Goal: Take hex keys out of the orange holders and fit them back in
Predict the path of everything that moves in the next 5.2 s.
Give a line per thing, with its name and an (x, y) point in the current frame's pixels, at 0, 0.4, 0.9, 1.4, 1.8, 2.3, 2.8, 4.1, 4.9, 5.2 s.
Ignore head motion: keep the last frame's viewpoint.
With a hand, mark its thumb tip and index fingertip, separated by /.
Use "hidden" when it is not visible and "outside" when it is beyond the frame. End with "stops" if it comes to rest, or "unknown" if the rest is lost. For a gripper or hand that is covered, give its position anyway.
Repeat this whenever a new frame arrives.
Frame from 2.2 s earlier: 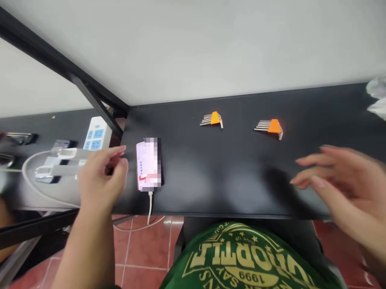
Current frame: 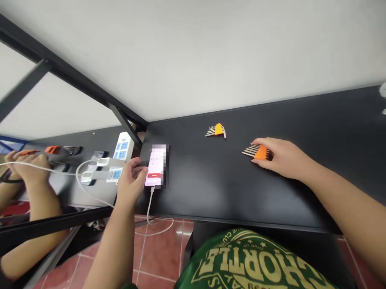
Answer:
orange hex key holder: (262, 153) (259, 152) (243, 161) (231, 150) (239, 152) (228, 147) (240, 154) (234, 150) (233, 145) (232, 146)
large silver hex key: hidden hidden hidden (253, 148) (250, 156) (246, 166) (246, 166) (246, 166) (246, 166) (242, 163)
silver hex key: hidden hidden hidden hidden hidden hidden (251, 155) (247, 153) (242, 152) (243, 153)
left hand: (148, 168)/(140, 159) (152, 167)/(148, 159) (245, 170)/(241, 142) (231, 156)/(233, 140) (239, 158)/(238, 142) (229, 152)/(229, 137) (241, 161)/(242, 142) (238, 156)/(237, 139) (236, 151)/(234, 136) (237, 153)/(233, 136)
right hand: (254, 159)/(252, 145) (252, 160)/(250, 143) (250, 168)/(236, 146) (262, 150)/(261, 150) (251, 157)/(250, 158) (260, 154)/(262, 155) (252, 155)/(250, 155) (258, 160)/(249, 157) (251, 160)/(245, 161) (254, 162)/(253, 165)

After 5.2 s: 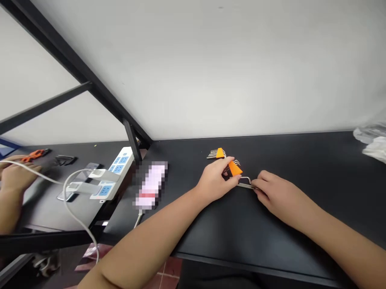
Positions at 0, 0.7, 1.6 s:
orange hex key holder: (235, 169) (235, 168) (230, 162)
left hand: (239, 177)/(235, 160) (240, 176)/(236, 160) (235, 169)/(231, 153)
right hand: (257, 189)/(255, 192) (250, 182)/(244, 181) (251, 182)/(241, 175)

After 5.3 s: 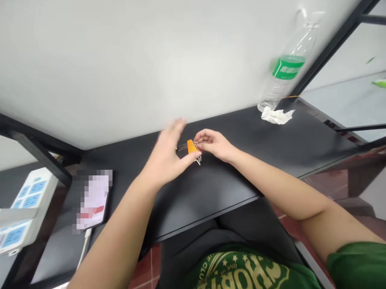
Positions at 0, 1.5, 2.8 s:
orange hex key holder: (192, 147) (176, 148) (180, 150)
left hand: (195, 154)/(188, 131) (180, 153)/(177, 141) (183, 156)/(182, 146)

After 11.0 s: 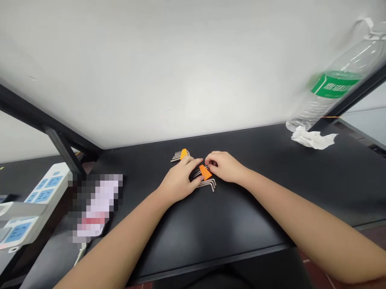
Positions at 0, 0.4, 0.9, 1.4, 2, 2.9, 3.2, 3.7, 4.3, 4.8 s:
orange hex key holder: (205, 172) (198, 169) (196, 167) (189, 164) (194, 168) (197, 175) (194, 171) (195, 171) (199, 178) (193, 175)
thin silver hex key: hidden hidden (202, 163) (212, 174) (208, 184) stops
thin silver hex key: hidden hidden hidden hidden hidden (199, 168) (204, 165) (210, 180) stops
left hand: (202, 177)/(203, 163) (201, 173)/(201, 160) (199, 170)/(198, 156) (192, 166)/(193, 158) (197, 171)/(198, 164) (201, 176)/(198, 166) (196, 173)/(198, 166) (196, 173)/(197, 167) (203, 181)/(202, 169) (197, 177)/(195, 170)
right hand: (211, 165)/(207, 168) (206, 164)/(202, 166) (204, 166)/(198, 160) (222, 174)/(220, 178) (207, 172)/(207, 171) (201, 173)/(202, 169) (214, 168)/(211, 162) (218, 176)/(213, 180) (205, 175)/(205, 178) (218, 169)/(216, 173)

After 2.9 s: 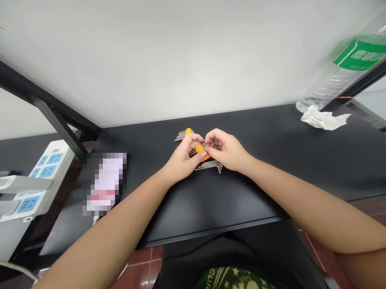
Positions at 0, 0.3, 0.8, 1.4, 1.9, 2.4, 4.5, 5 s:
orange hex key holder: (202, 153) (198, 150) (198, 150) (203, 156) (197, 153) (199, 152) (184, 142) (184, 147)
thin silver hex key: (204, 145) (209, 143) (213, 159) stops
thin silver hex key: hidden hidden hidden (206, 150) (211, 149) (214, 156) (216, 159) (216, 159)
left hand: (207, 152)/(203, 143) (201, 151)/(202, 144) (200, 151)/(201, 145) (208, 158)/(207, 147) (201, 155)/(200, 148) (202, 156)/(200, 148) (189, 139)/(183, 134) (185, 148)/(185, 140)
right hand: (207, 150)/(207, 145) (220, 145)/(216, 140) (223, 154)/(217, 158) (211, 151)/(210, 155) (223, 147)/(221, 152) (223, 156)/(222, 161) unknown

